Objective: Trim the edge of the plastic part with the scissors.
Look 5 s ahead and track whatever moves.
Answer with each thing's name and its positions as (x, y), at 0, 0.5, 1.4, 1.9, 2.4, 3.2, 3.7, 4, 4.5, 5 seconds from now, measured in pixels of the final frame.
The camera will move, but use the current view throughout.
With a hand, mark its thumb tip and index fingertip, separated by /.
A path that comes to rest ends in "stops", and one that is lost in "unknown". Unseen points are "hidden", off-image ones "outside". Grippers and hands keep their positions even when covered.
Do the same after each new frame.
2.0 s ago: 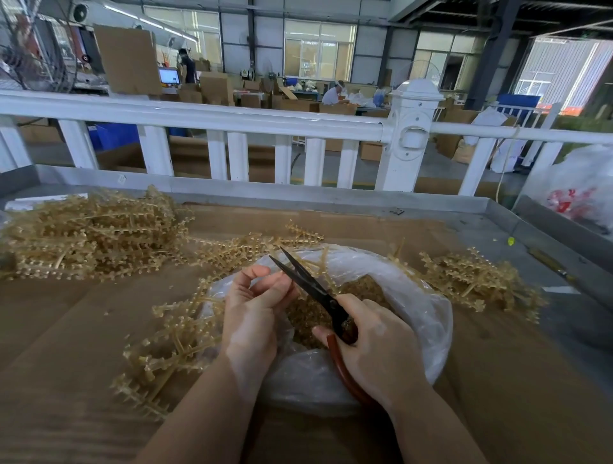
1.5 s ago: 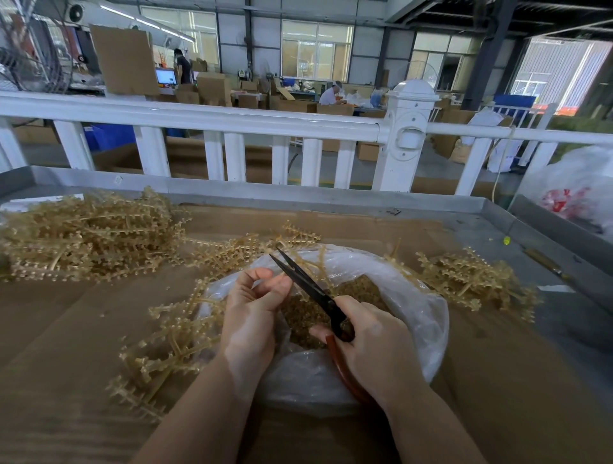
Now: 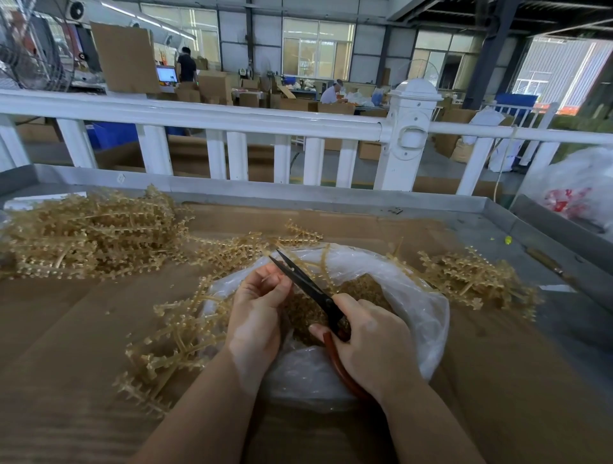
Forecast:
red-handled scissors: (329, 305) (329, 306) (339, 298) (341, 293) (332, 303) stops
translucent amber plastic sprig: (293, 277) (295, 280) (296, 278) (304, 283) (302, 292) (304, 293) (304, 287) stops
left hand: (290, 281)/(287, 267) (289, 281)/(288, 265) (295, 280)/(292, 263) (294, 270)/(296, 263) (290, 276)/(290, 272) (297, 280)/(303, 272) (295, 273)/(301, 269) (291, 272)/(298, 272) (296, 280)/(299, 268) (299, 284)/(304, 271)
right hand: (309, 321)/(325, 308) (309, 323)/(323, 305) (319, 308)/(330, 290) (316, 302)/(329, 285) (310, 318)/(329, 295) (310, 314)/(327, 298) (308, 314)/(324, 296) (310, 315)/(325, 301) stops

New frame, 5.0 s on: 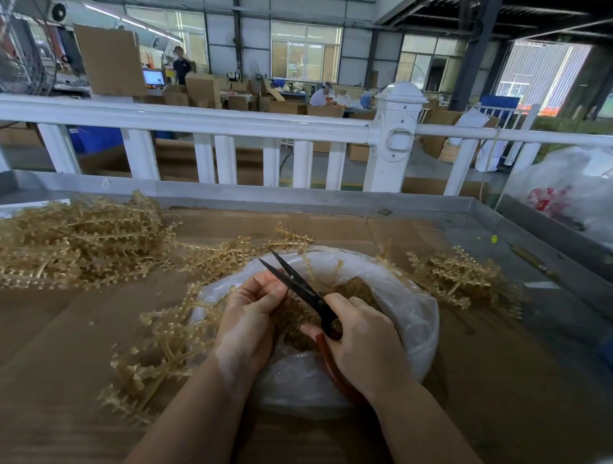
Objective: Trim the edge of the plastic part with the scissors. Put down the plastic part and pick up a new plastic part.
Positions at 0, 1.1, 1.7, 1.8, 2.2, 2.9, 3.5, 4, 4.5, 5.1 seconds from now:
red-handled scissors: (323, 308) (325, 306) (325, 305) (325, 306) (326, 304) (329, 306) (337, 288) (337, 294) stops
translucent amber plastic sprig: (292, 292) (292, 275) (291, 275) (291, 276) (284, 293) (260, 306) (235, 258) (186, 335) stops
left hand: (286, 289)/(291, 277) (291, 283)/(296, 285) (288, 283)/(296, 281) (288, 283)/(297, 281) (282, 281)/(291, 276) (258, 275)/(260, 261) (225, 255)/(225, 238) (188, 266)/(198, 271) (200, 306)/(188, 294) (212, 267)/(221, 267)
right hand: (298, 322)/(312, 306) (303, 320)/(319, 306) (299, 320)/(314, 305) (299, 320)/(315, 305) (301, 322)/(319, 306) (306, 322)/(320, 302) (315, 301)/(329, 290) (321, 301)/(335, 279) (322, 300)/(336, 289) (323, 299)/(335, 286)

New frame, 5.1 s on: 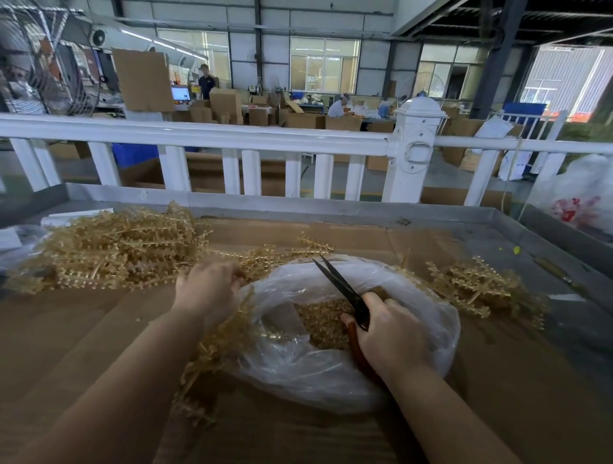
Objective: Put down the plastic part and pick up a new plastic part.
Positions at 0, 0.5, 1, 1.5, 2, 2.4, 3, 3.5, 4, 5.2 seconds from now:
translucent amber plastic sprig: (255, 259) (255, 259) (255, 259) (250, 264) (247, 252) (264, 247) (272, 249) (259, 225) (268, 243) (253, 251)
left hand: (242, 273)/(249, 273) (242, 284)/(238, 288) (239, 283)/(242, 267) (228, 273)/(241, 260) (231, 251)/(252, 238) (257, 246)/(253, 231) (269, 245)/(267, 250) (249, 216)/(260, 203) (275, 239)/(275, 223) (259, 237)/(268, 240)

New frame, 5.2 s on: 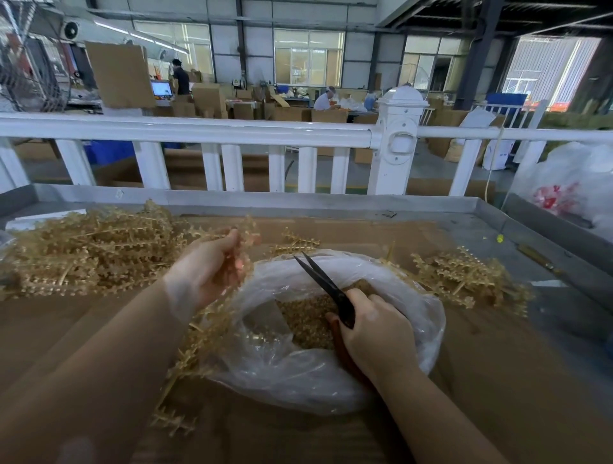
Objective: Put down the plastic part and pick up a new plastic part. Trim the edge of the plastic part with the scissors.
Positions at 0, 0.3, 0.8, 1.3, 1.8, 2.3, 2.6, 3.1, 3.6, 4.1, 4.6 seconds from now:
red-handled scissors: (342, 300) (346, 298) (352, 290) (352, 277) (367, 277) (363, 271) (355, 272) (347, 276) (345, 291) (337, 305) (338, 306)
translucent amber plastic sprig: (233, 247) (233, 236) (264, 235) (297, 270) (313, 285) (312, 276) (307, 274) (300, 275) (276, 266) (269, 267) (270, 268)
left hand: (240, 233)/(251, 236) (236, 218)/(255, 222) (238, 206)/(253, 196) (301, 258)/(301, 243) (318, 295)/(315, 274) (331, 289)/(324, 276) (330, 292)/(326, 281) (328, 295)/(329, 289) (290, 270)/(289, 269) (283, 273)/(274, 271) (283, 275)/(268, 271)
right hand: (328, 308)/(339, 295) (326, 305)/(342, 294) (332, 297)/(348, 291) (328, 279)/(333, 272) (352, 285)/(351, 271) (341, 282)/(344, 262) (337, 283)/(339, 261) (329, 286)/(328, 268) (322, 299)/(335, 293) (319, 321)/(331, 300) (317, 320)/(328, 302)

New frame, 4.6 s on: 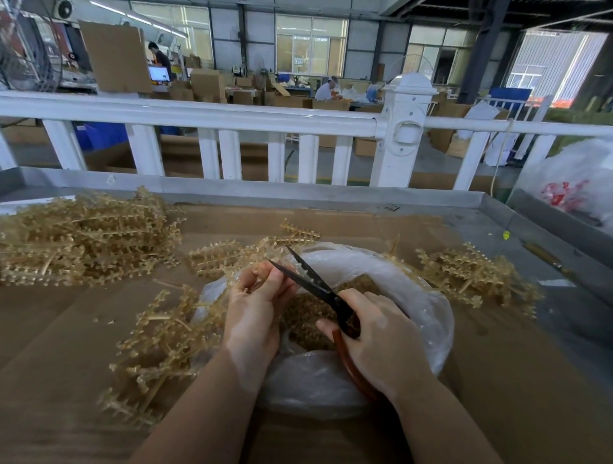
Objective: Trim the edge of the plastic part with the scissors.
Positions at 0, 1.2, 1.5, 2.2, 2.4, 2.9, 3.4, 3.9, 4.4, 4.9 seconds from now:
translucent amber plastic sprig: (268, 261) (270, 263) (270, 262) (273, 269) (273, 268) (275, 271) (277, 271) (274, 271) (277, 273) (279, 275)
left hand: (282, 269)/(266, 264) (289, 268)/(282, 262) (292, 272)/(284, 258) (299, 278)/(299, 274) (298, 278)/(297, 276) (298, 279)/(296, 273) (303, 281)/(303, 277) (290, 271)/(293, 266) (302, 282)/(296, 275) (307, 283)/(303, 277)
right hand: (317, 318)/(329, 299) (313, 318)/(329, 306) (314, 319)/(332, 310) (315, 312)/(331, 303) (314, 313)/(330, 304) (316, 313)/(329, 300) (317, 313)/(333, 301) (313, 315)/(333, 307) (319, 310)/(328, 295) (331, 307)/(336, 302)

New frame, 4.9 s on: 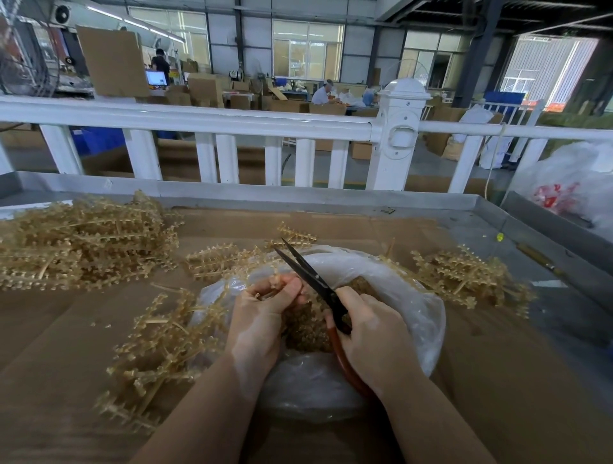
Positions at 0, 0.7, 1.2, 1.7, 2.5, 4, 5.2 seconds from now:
translucent amber plastic sprig: (276, 278) (276, 281) (279, 281) (279, 282) (281, 284) (285, 289) (286, 289)
left hand: (303, 286)/(299, 280) (294, 280)/(284, 275) (302, 281)/(298, 278) (301, 282)/(300, 282) (304, 291)/(302, 278) (311, 297)/(310, 287) (311, 300)/(309, 290)
right hand: (327, 310)/(332, 305) (316, 318)/(327, 299) (326, 309)/(332, 303) (322, 312)/(330, 303) stops

